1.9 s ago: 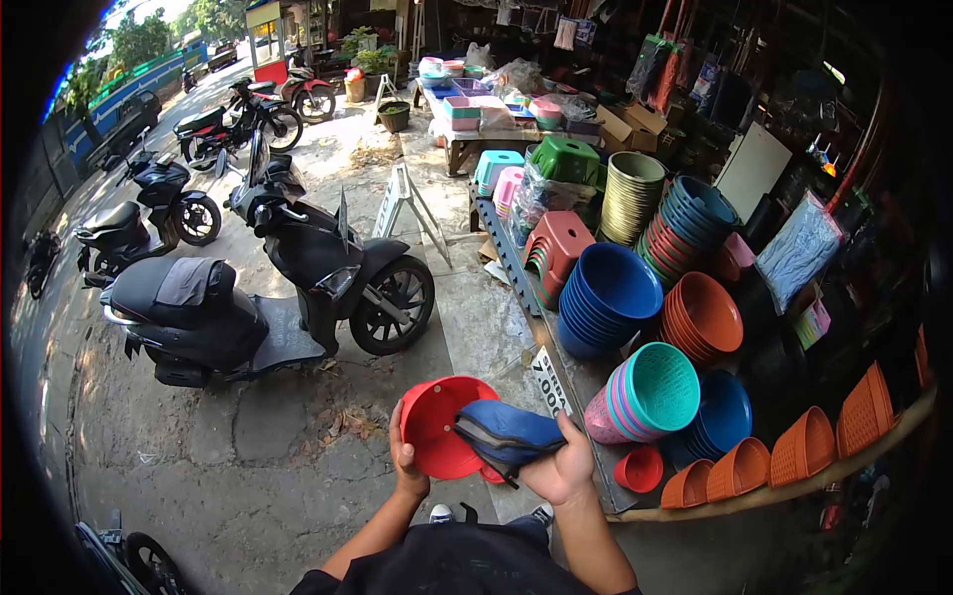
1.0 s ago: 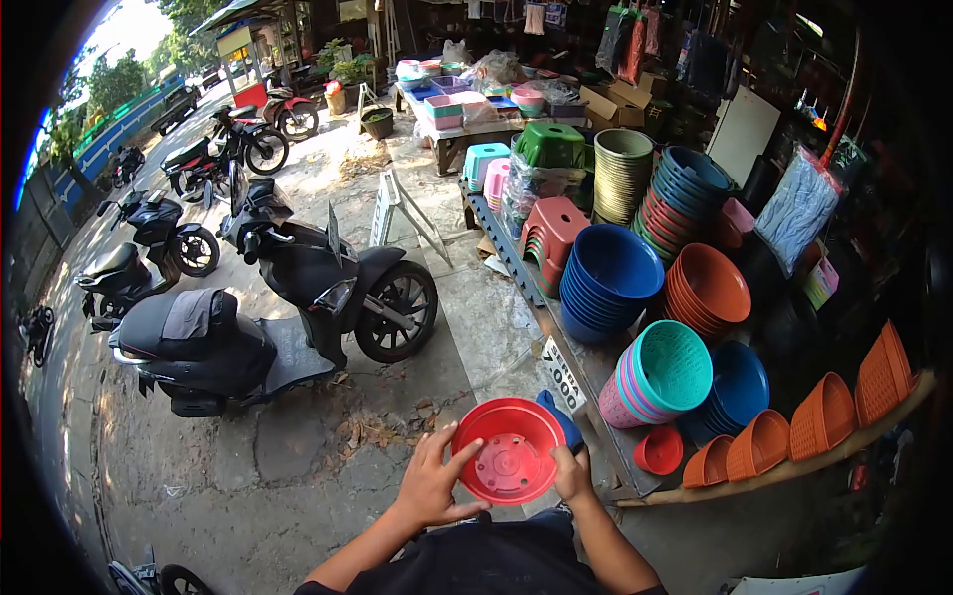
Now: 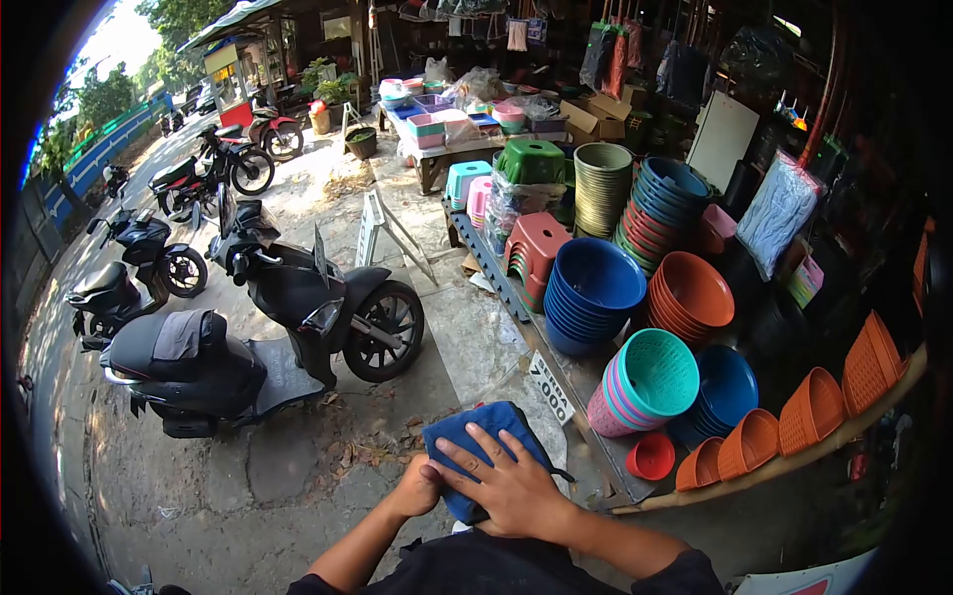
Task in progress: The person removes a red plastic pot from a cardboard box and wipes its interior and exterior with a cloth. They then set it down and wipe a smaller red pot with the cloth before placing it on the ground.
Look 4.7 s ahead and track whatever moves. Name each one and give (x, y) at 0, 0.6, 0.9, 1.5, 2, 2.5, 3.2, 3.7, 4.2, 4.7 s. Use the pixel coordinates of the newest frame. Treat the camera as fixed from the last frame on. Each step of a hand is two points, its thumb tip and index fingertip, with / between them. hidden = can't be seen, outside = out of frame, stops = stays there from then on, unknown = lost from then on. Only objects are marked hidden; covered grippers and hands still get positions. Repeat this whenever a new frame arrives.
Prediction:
red plastic pot: (474, 445) (466, 438) (459, 402) (485, 473) (456, 466) (460, 474) (499, 475) (587, 488) (645, 464) (663, 463)
blue cloth: (484, 451) (527, 412) (503, 427) (481, 420) (520, 437) (535, 478) (521, 523) (582, 534) (626, 498) (636, 486)
left hand: (427, 466)/(462, 457) (423, 442)/(439, 431) (412, 405)/(463, 387) (466, 465)/(475, 456) (441, 449)/(459, 434) (418, 455)/(448, 444) (513, 515)/(501, 509) (572, 524)/(585, 512) (632, 473)/(622, 450) (650, 458)/(646, 443)
right hand: (477, 522)/(437, 463) (530, 414)/(495, 400) (478, 463)/(496, 419) (486, 437)/(469, 420) (503, 490)/(505, 434) (544, 522)/(524, 485) (530, 532)/(526, 482) (587, 540)/(598, 518) (635, 488)/(643, 483) (639, 481)/(650, 470)

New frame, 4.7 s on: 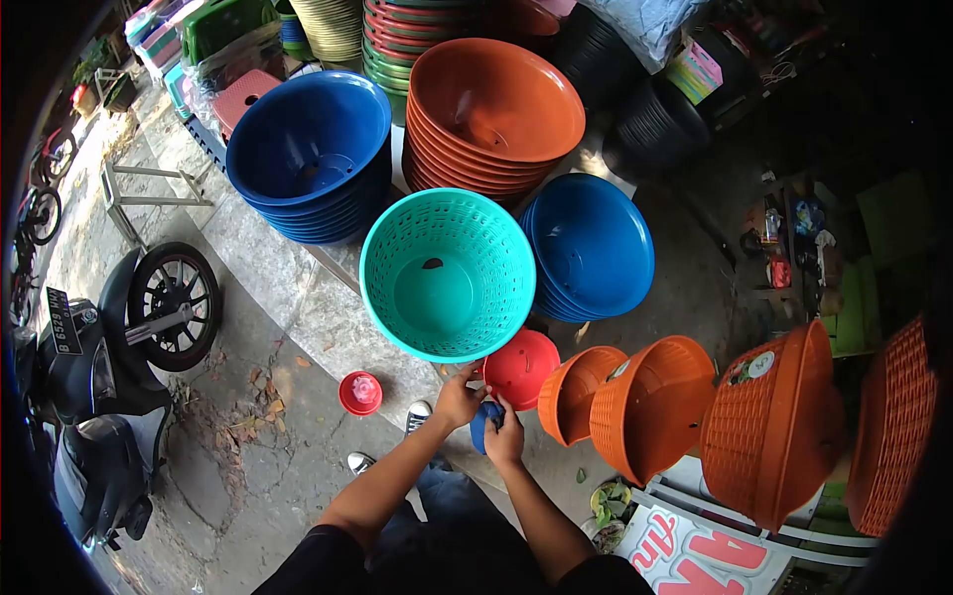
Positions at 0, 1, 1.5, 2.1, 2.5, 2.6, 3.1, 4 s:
red plastic pot: (521, 369) (507, 354) stops
red plastic pot: (360, 393) (360, 393) (360, 393) (360, 393) (355, 392) (356, 392) (357, 391) (325, 440)
blue cloth: (485, 427) (460, 446) (407, 465) (386, 409) (384, 399) (384, 398) (385, 399) (362, 451)
left hand: (490, 389)/(480, 361) (459, 396)/(444, 372) (320, 482)/(318, 475) (331, 434)/(333, 449) (350, 407)/(343, 409) (351, 407)/(344, 409) (351, 409)/(346, 412) (319, 456)/(316, 454)
right hand: (488, 418)/(500, 396) (458, 432)/(472, 411) (400, 450)/(407, 441) (370, 397)/(379, 389) (373, 385)/(379, 378) (374, 384)/(379, 377) (375, 384)/(380, 375) (344, 433)/(353, 417)

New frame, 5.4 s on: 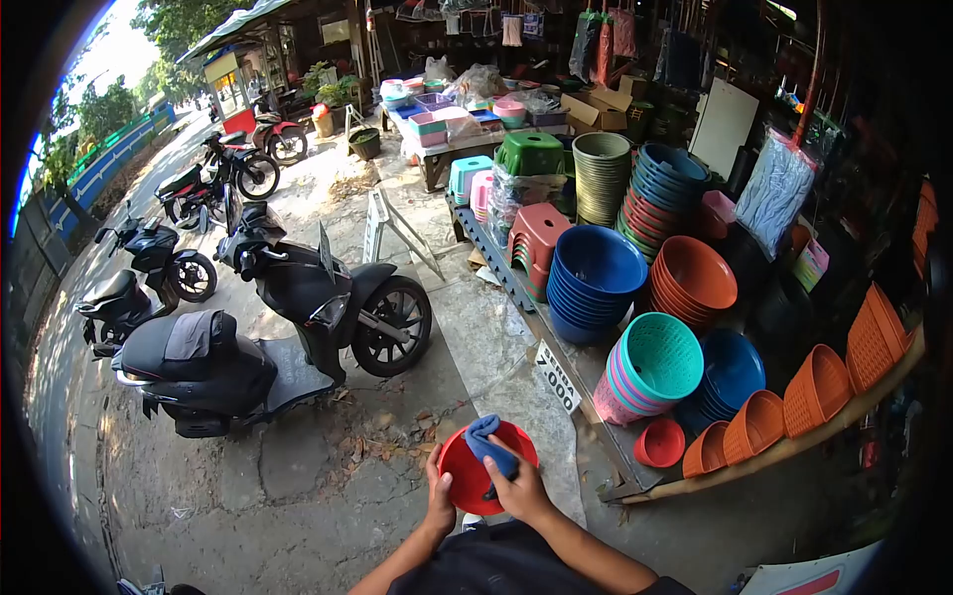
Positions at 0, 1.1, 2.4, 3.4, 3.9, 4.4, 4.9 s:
red plastic pot: (479, 469) (469, 450) (458, 449) (468, 461) (471, 462) (441, 439) (463, 470)
blue cloth: (490, 445) (464, 460) (453, 435) (513, 434) (510, 435) (483, 443) (493, 431)
left hand: (448, 476)/(440, 446) (435, 468)/(428, 423) (427, 464)/(420, 422) (427, 461)/(421, 442) (486, 515)/(486, 498) (455, 465)/(460, 465) (443, 475)/(448, 476)
right hand: (487, 463)/(491, 442) (463, 484)/(447, 467) (465, 401)/(437, 411) (511, 458)/(508, 432) (511, 452)/(515, 437) (472, 496)/(452, 452) (488, 434)/(467, 411)

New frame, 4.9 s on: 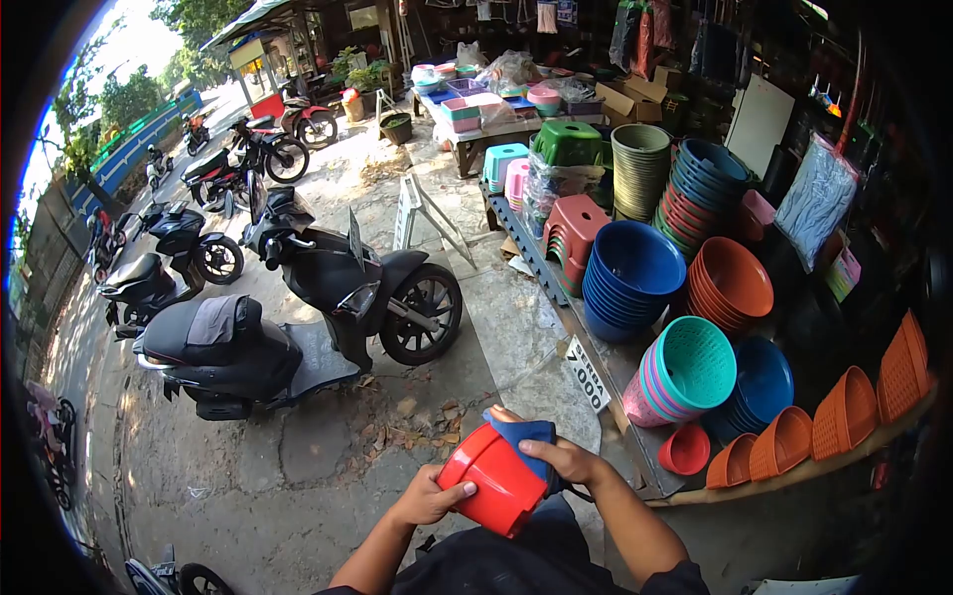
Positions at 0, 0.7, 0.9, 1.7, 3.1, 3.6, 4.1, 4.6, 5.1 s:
red plastic pot: (493, 479) (501, 457) (509, 426) (527, 485) (501, 466) (500, 449) (554, 463) (610, 469) (683, 453)
blue cloth: (527, 442) (563, 432) (573, 431) (550, 436) (553, 446) (541, 495) (548, 514) (597, 512) (667, 478)
left hand: (471, 484)/(476, 484) (454, 440)/(479, 431) (454, 423)/(486, 408) (510, 476)/(515, 474) (470, 448)/(488, 439) (520, 485)/(512, 480) (526, 500)/(532, 489) (589, 470)/(588, 470) (666, 460)/(663, 450)
right hand: (523, 447)/(501, 419) (571, 429)/(532, 414) (566, 434)/(561, 399) (548, 442)/(520, 424) (555, 481)/(546, 434) (548, 494)/(550, 443) (555, 513)/(561, 495) (605, 510)/(614, 496) (670, 477)/(677, 467)

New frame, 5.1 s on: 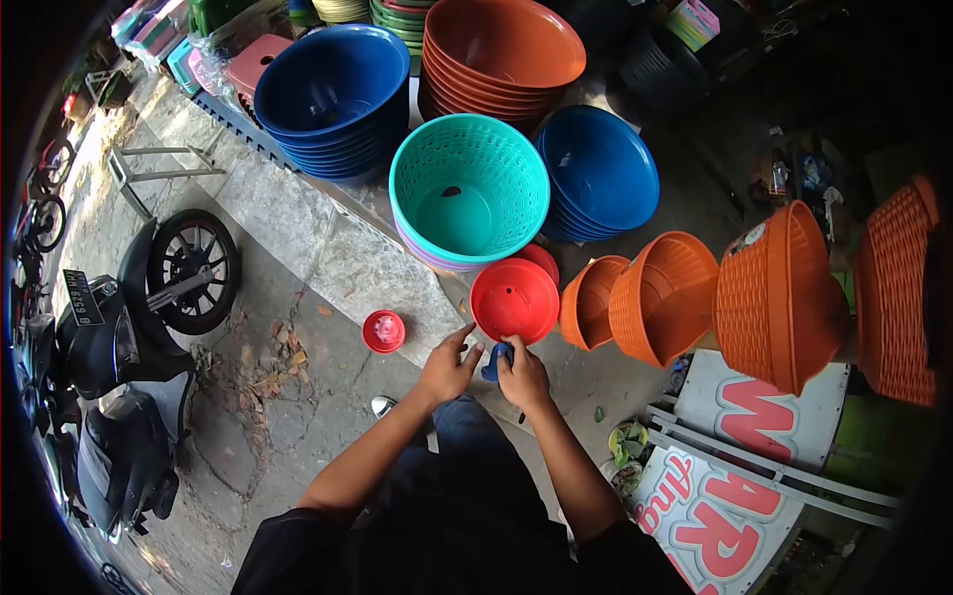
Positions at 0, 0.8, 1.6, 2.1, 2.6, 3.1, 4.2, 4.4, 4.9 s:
red plastic pot: (514, 300) (532, 282) (525, 277) stops
red plastic pot: (384, 330) (384, 330) (384, 330) (384, 330) (384, 330) (384, 330) (386, 330) (384, 332) (358, 365)
blue cloth: (497, 361) (519, 333) (479, 384) (430, 389) (401, 344) (405, 330) (409, 335) (407, 335) (380, 359)
left hand: (480, 349)/(473, 328) (510, 316)/(502, 296) (396, 375)/(391, 367) (353, 416)/(352, 413) (359, 395)/(357, 394) (371, 355)/(365, 353) (375, 345)/(370, 343) (372, 346)/(367, 344) (349, 384)/(346, 381)
right hand: (500, 359)/(506, 340) (519, 321)/(525, 304) (476, 368)/(482, 353) (420, 375)/(426, 364) (390, 335)/(395, 326) (395, 323)/(399, 313) (401, 322)/(407, 312) (399, 322)/(405, 312) (371, 349)/(374, 335)

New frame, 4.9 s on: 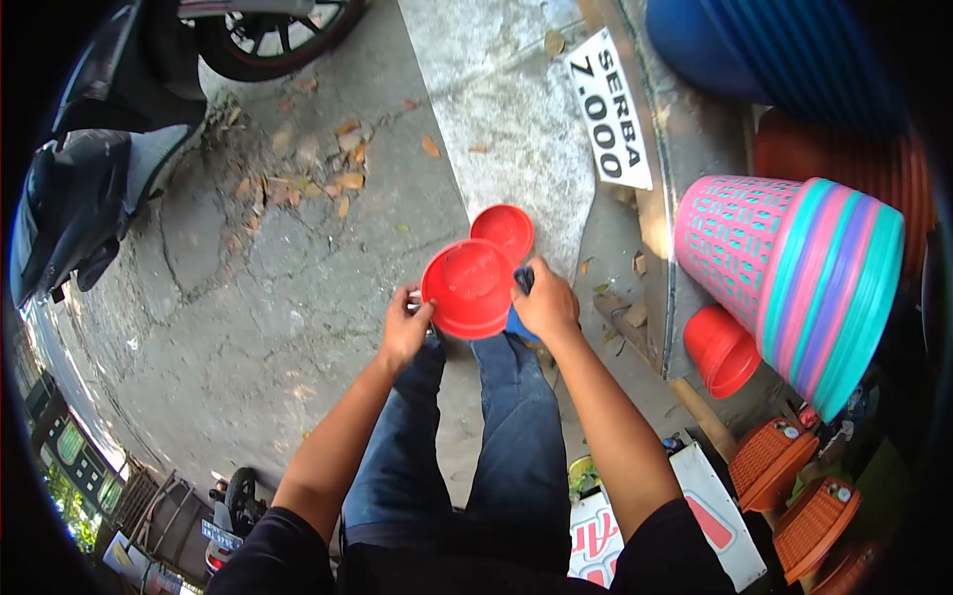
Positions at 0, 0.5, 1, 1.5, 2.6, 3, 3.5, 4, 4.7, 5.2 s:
red plastic pot: (469, 289) (415, 527) outside hidden hidden hidden hidden hidden outside outside
blue cloth: (520, 314) (522, 551) hidden outside hidden hidden hidden hidden hidden hidden
left hand: (433, 303)/(427, 290) (345, 559)/(329, 436) unknown
right hand: (517, 291)/(532, 272) (506, 542)/(532, 516) unknown

